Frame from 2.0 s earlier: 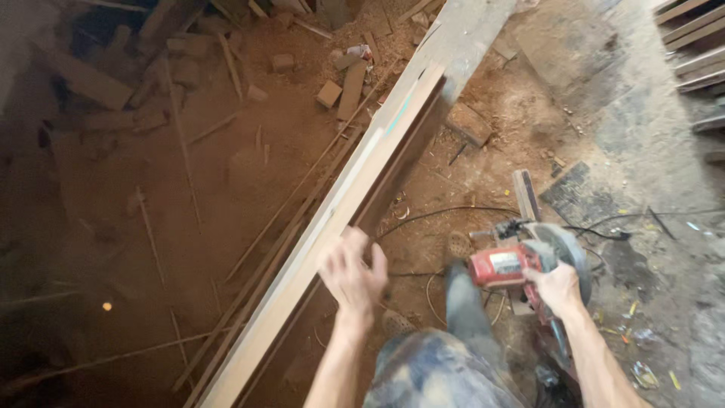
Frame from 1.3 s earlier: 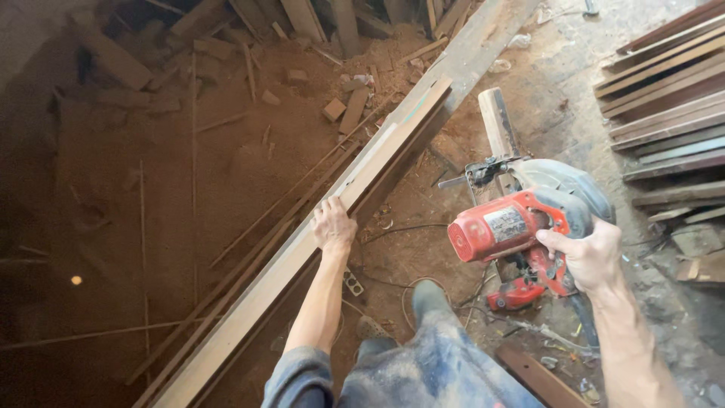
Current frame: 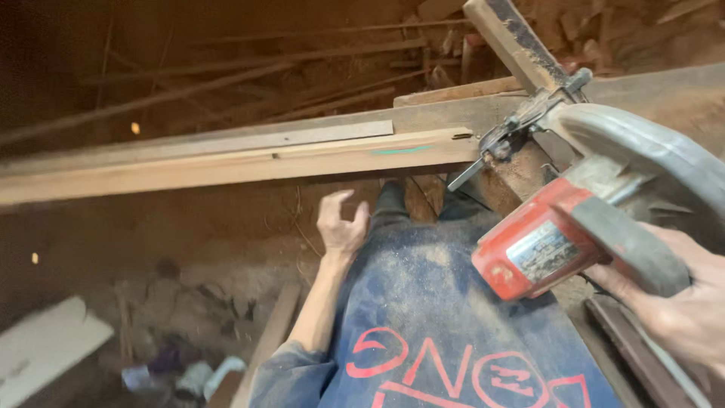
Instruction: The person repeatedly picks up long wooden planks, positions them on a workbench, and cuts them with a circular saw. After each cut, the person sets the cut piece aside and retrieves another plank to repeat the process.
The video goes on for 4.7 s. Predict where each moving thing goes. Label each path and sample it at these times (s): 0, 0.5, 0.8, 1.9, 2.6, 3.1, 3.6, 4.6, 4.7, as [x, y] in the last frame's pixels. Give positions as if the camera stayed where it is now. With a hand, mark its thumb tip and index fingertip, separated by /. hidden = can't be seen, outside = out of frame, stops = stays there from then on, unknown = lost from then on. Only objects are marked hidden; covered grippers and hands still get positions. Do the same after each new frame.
red and grey circular saw: [600, 210] [585, 172] [574, 144] [495, 88] [497, 66] [507, 62] stops
long wooden plank with green marks: [232, 170] [232, 170] [234, 157] [308, 199] [322, 199] [307, 221] [266, 246] [215, 238] [209, 237]
T-shaped saw guide fence: [538, 68] [487, 74] [468, 51] [396, 48] [385, 55] stops
left hand: [364, 201]/[351, 188] [438, 185]/[411, 175] [422, 166]/[388, 173] [417, 185]/[366, 221] [420, 172]/[371, 207] [406, 193]/[369, 230] [405, 259]/[362, 267] [285, 300]/[248, 300] [270, 290]/[233, 290]
right hand: [596, 264]/[614, 225] [644, 215]/[627, 162] [642, 183]/[621, 141] [532, 130]/[506, 96] [531, 141]/[513, 71] [403, 239]/[386, 206] [345, 266]/[345, 244] [336, 223]/[330, 199] [308, 223]/[303, 200]

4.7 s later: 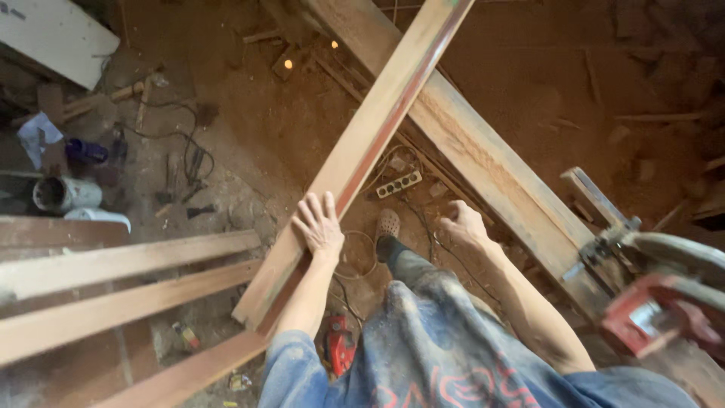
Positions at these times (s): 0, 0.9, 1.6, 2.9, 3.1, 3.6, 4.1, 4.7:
red and grey circular saw: [668, 297] [668, 297] [668, 297] [668, 297] [668, 297] [668, 297] [640, 304] [628, 305]
long wooden plank with green marks: [362, 147] [403, 83] [389, 96] [395, 83] [407, 83] [429, 78] [422, 105] [406, 111]
left hand: [335, 224]/[326, 191] [251, 122]/[254, 95] [296, 23]/outside [373, 25]/outside [406, 73]/[427, 44] [530, 190]/[541, 159] [550, 170]/[541, 164] [538, 166]/[478, 151]
right hand: [443, 221]/[452, 207] [406, 52]/[402, 13] [368, 33]/[374, 25] [370, 17]/outside [406, 52]/[444, 42] [541, 233]/[586, 245] [676, 294]/outside [687, 317]/[683, 301]

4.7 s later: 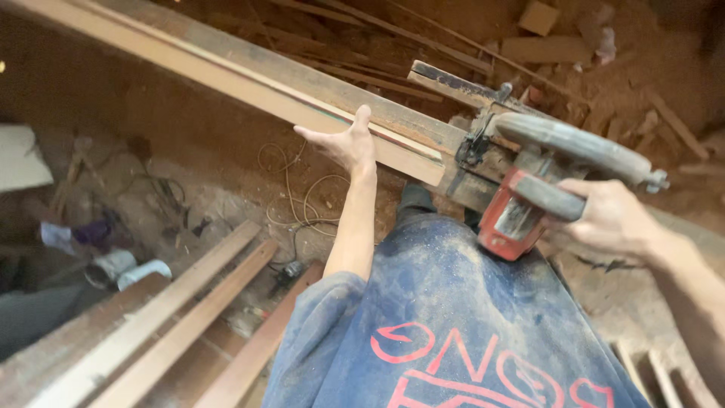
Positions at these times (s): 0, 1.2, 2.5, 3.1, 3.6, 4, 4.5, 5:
red and grey circular saw: [549, 179] [580, 262] [508, 261] [489, 236] [436, 200] [375, 184] [318, 137] [244, 101]
long wooden plank with green marks: [244, 88] [262, 97] [212, 69] stops
T-shaped saw guide fence: [476, 94] [537, 131] [442, 167] [422, 151] [380, 118] [333, 99] [280, 59] [217, 27]
left hand: [362, 111]/[297, 132] [407, 139]/[351, 153] [450, 198]/[424, 174] [416, 190]/[397, 167] [367, 169]/[343, 139] [319, 148]/[316, 127] [265, 113]/[258, 105] [209, 84]/[202, 64]
right hand: [544, 228]/[548, 201] [600, 335]/[598, 280] [545, 326]/[526, 289] [507, 294]/[493, 267] [431, 261]/[416, 220] [351, 237]/[356, 213] [278, 188]/[271, 165] [181, 144]/[191, 126]

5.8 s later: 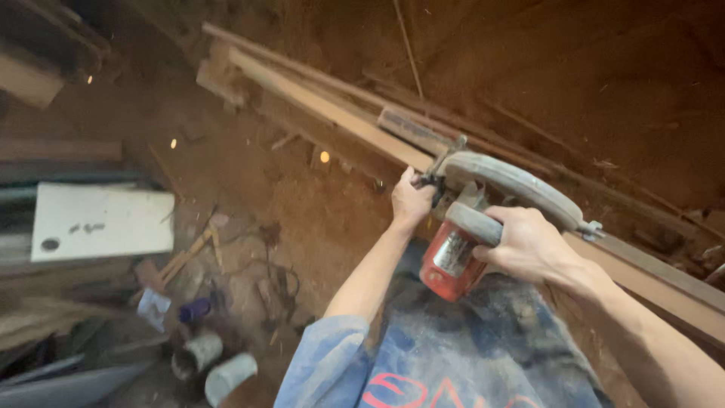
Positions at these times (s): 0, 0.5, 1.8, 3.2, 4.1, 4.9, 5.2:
red and grey circular saw: [489, 213] [382, 156] [217, 53] [182, 117] [298, 43] [301, 49] [301, 50]
long wooden plank with green marks: [566, 247] [566, 247] [566, 247] [566, 247] [369, 124] [295, 85] [295, 85]
T-shaped saw guide fence: [431, 138] [348, 92] [220, 20] [146, 88] outside outside outside
left hand: [432, 186]/[416, 167] [364, 142]/[357, 130] [222, 68]/[223, 60] [157, 121]/[157, 123] [263, 91]/[266, 55] [206, 25]/[199, 48] [215, 71]/[215, 79]
right hand: [475, 255]/[477, 231] [369, 186]/[377, 171] [184, 63]/[192, 64] [169, 162]/[168, 146] [270, 79]/[280, 51] [282, 83]/[293, 62] [284, 86]/[300, 67]

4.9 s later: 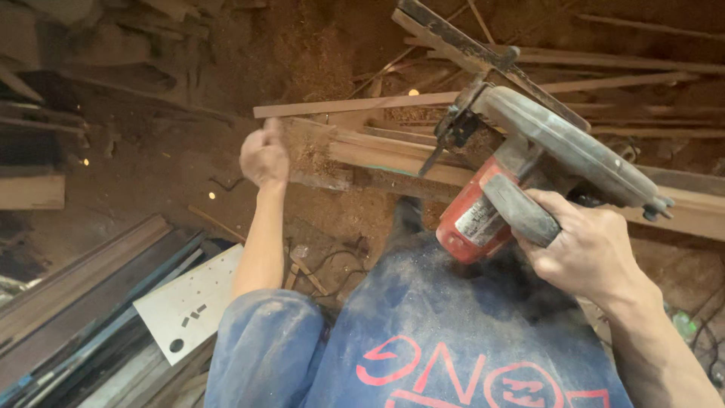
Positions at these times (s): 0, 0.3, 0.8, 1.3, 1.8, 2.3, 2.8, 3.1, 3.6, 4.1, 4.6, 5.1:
red and grey circular saw: [532, 170] [536, 164] [442, 179] [380, 286] [362, 351] [344, 346] [370, 276] [358, 222] [360, 194] stops
T-shaped saw guide fence: [487, 62] [470, 47] [335, 137] [320, 264] [313, 340] [267, 313] [309, 322] [380, 313] [383, 288] [364, 326] [358, 313] hidden
left hand: [276, 121]/[277, 150] [314, 172]/[312, 177] [374, 197]/[364, 198] [369, 284]/[377, 280] [325, 340]/[337, 329] [271, 342]/[269, 334] [300, 335]/[312, 330] [381, 314]/[388, 312] [385, 290]/[391, 287] [376, 325]/[379, 326] [426, 305]/[428, 305] [370, 307]/[372, 302]
right hand: [518, 227]/[525, 193] [519, 227]/[527, 188] [444, 259]/[421, 224] [402, 354]/[359, 345] outside outside [363, 308]/[360, 307] [354, 247]/[351, 241] [363, 211]/[354, 205] [358, 242]/[347, 237] [365, 258]/[360, 252] [413, 248]/[419, 240]

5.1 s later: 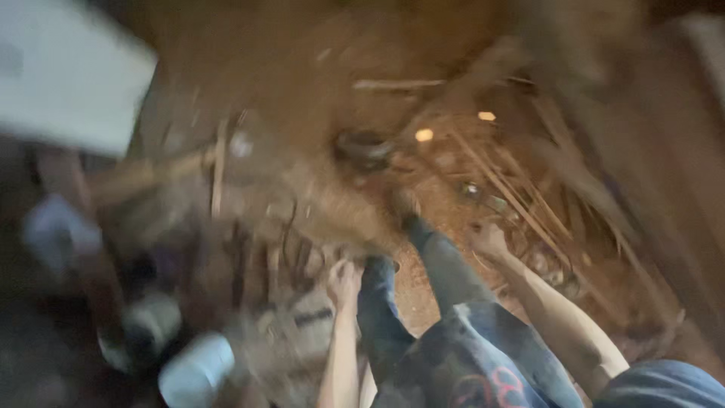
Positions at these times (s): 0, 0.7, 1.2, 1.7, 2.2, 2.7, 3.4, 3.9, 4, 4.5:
left hand: [350, 264]/[348, 260] [645, 276]/[628, 266] [695, 244]/[673, 240] [691, 301]/[661, 289] [709, 291]/outside outside outside outside outside outside
right hand: [467, 229]/[470, 226] outside outside [700, 341]/[697, 339] outside outside/[720, 347] outside/[665, 402] outside outside outside

